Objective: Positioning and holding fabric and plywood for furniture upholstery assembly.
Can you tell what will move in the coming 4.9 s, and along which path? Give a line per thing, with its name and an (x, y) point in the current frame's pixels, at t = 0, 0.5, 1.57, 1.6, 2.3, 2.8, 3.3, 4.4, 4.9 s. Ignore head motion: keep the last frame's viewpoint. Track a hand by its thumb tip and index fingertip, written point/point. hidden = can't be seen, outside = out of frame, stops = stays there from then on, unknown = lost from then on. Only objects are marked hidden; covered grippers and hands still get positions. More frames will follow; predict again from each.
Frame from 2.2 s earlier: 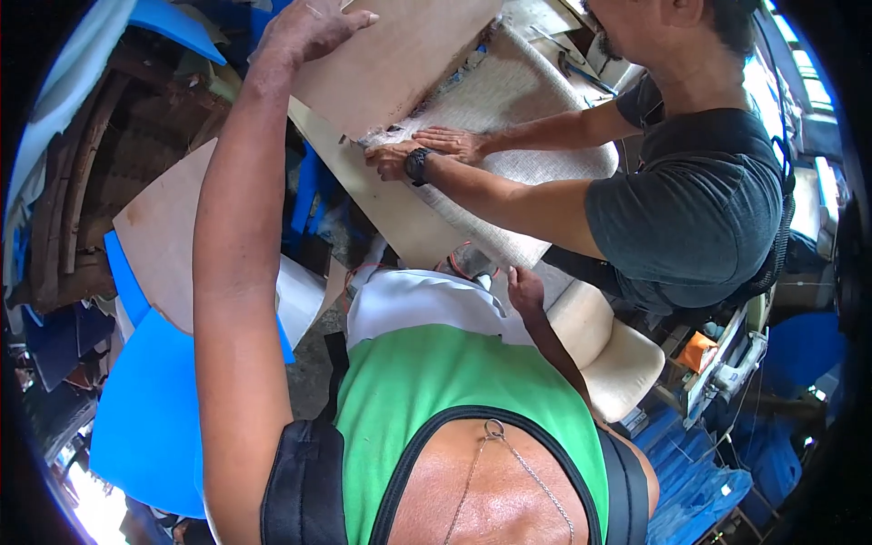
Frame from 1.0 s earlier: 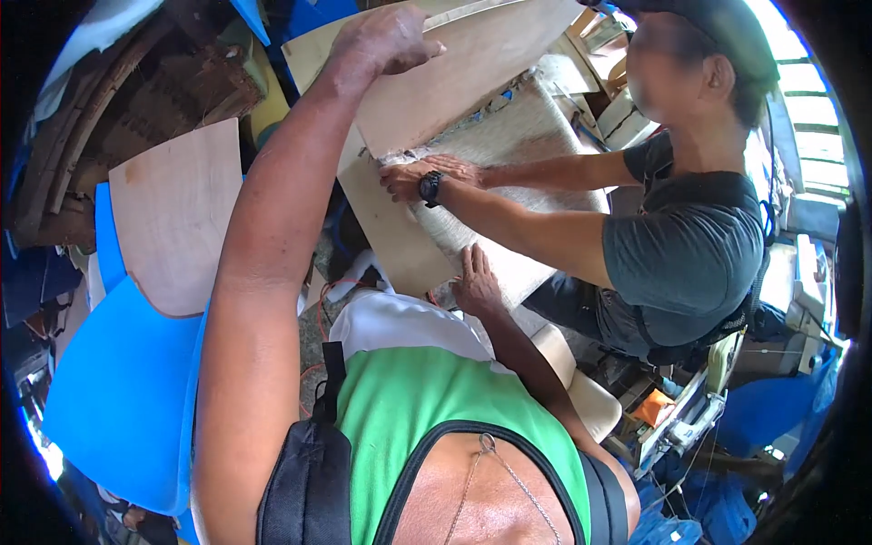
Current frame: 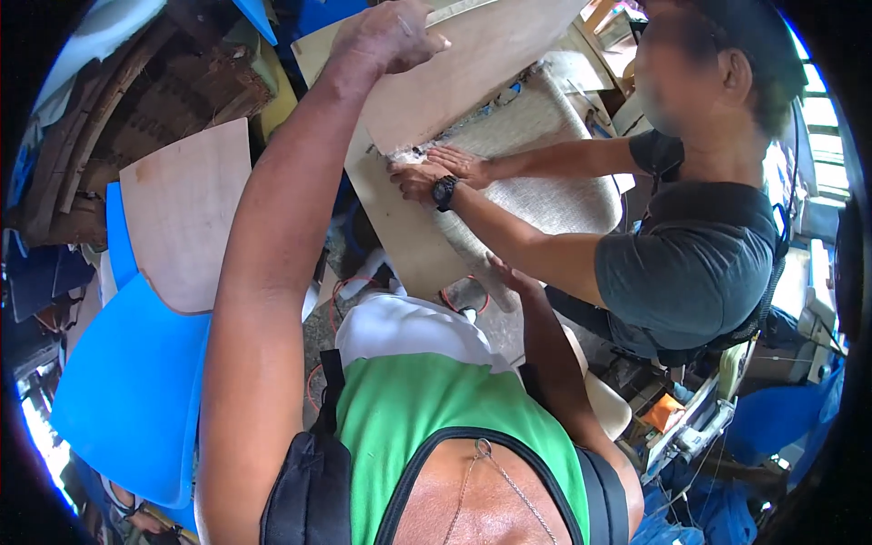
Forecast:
left hand: (443, 43)/(439, 16) (444, 38)/(431, 15) (450, 42)/(430, 24) (446, 44)/(425, 29) (438, 43)/(410, 36) (438, 41)/(427, 28) (437, 40)/(437, 22) (445, 39)/(428, 23) (443, 49)/(421, 34)
right hand: (496, 253)/(496, 244) (481, 219)/(486, 211) (427, 195)/(440, 168) (427, 181)/(439, 155) (442, 247)/(447, 220) (482, 296)/(506, 266) stops

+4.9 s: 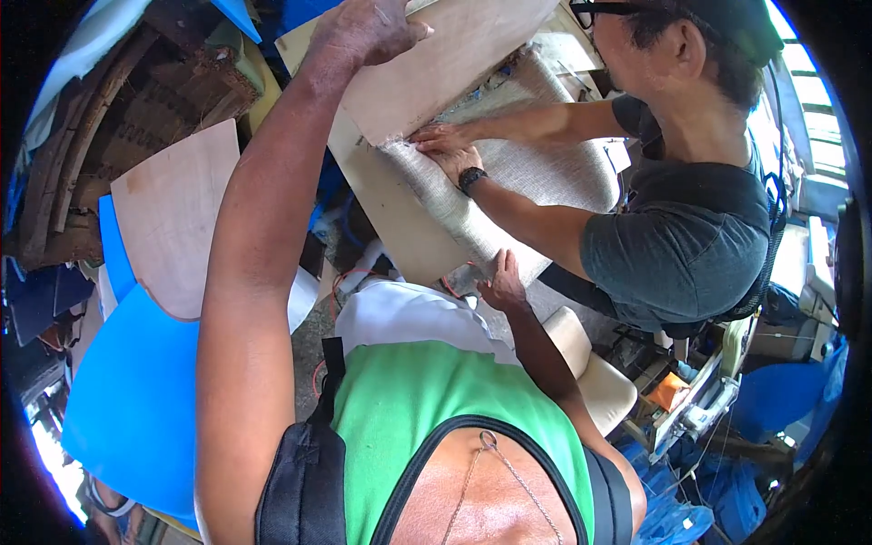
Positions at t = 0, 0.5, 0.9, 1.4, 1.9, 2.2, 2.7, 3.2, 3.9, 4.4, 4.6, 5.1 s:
left hand: (430, 36)/(406, 23) (436, 32)/(416, 11) (419, 35)/(395, 20) (427, 29)/(422, 10) (428, 28)/(423, 9) (449, 26)/outside (424, 31)/(404, 13) (434, 32)/(426, 7) (450, 30)/(446, 3) (424, 29)/(408, 15) (427, 28)/(410, 14) (433, 32)/(419, 15)

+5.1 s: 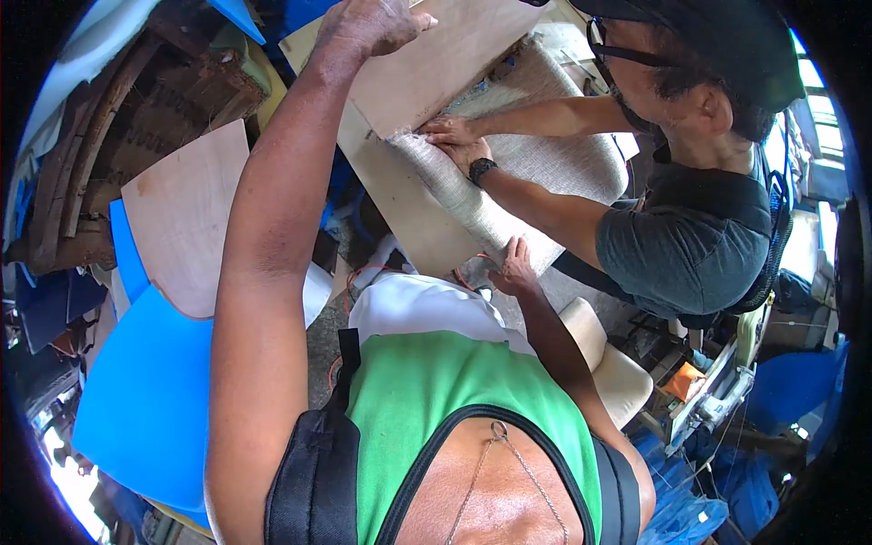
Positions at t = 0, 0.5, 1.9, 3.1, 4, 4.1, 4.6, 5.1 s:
plywood chair shell with fabric-covered backrest: (470, 95) (471, 96) (487, 101) (547, 127) (491, 231) stops
left hand: (434, 22)/(419, 8) (433, 20)/(414, 7) (430, 19)/(413, 6) outside (436, 329)/(426, 316) (430, 328)/(420, 318) (411, 335)/(401, 332) (383, 340)/(375, 341)
right hand: (489, 275)/(516, 237) (489, 275)/(516, 237) (484, 268)/(509, 238) (516, 317)/(531, 308) (545, 339)/(551, 336) (545, 334)/(549, 334) (527, 352)/(523, 355) (517, 350)/(521, 349)

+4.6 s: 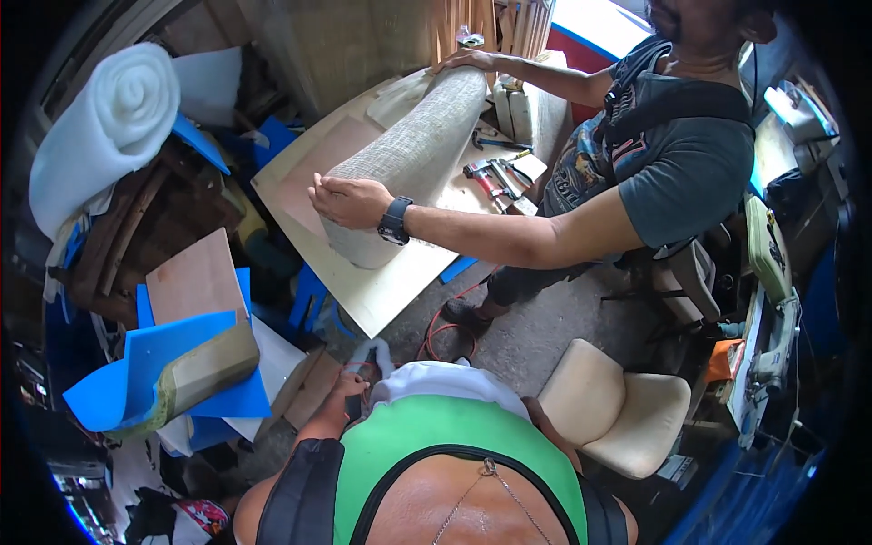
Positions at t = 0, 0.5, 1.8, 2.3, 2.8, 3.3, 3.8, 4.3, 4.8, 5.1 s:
left hand: (371, 386)/(364, 387) (349, 399)/(344, 402) (337, 414)/(335, 416) stops
right hand: (513, 394)/(513, 401) (492, 387)/(501, 388) (477, 411)/(479, 411) (474, 408)/(476, 410) (471, 416)/(481, 416) (469, 416)/(476, 417) (467, 423)/(472, 425) (472, 424)/(474, 420) (473, 424)/(478, 424) (474, 426)/(479, 425)

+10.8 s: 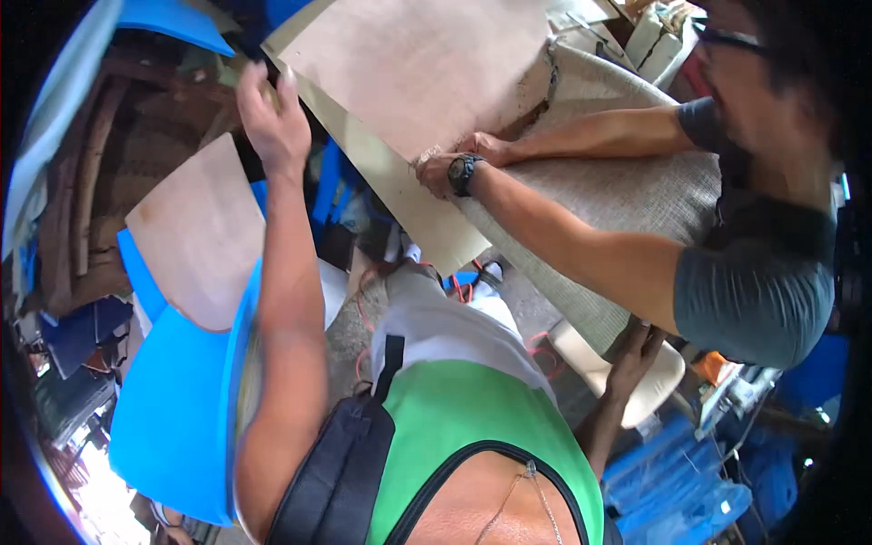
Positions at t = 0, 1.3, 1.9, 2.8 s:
left hand: (290, 75)/(268, 68) (324, 32)/(312, 25) stops
right hand: (646, 322)/(652, 307) (625, 238)/(616, 237) (653, 335)/(665, 328) (662, 343)/(666, 333)

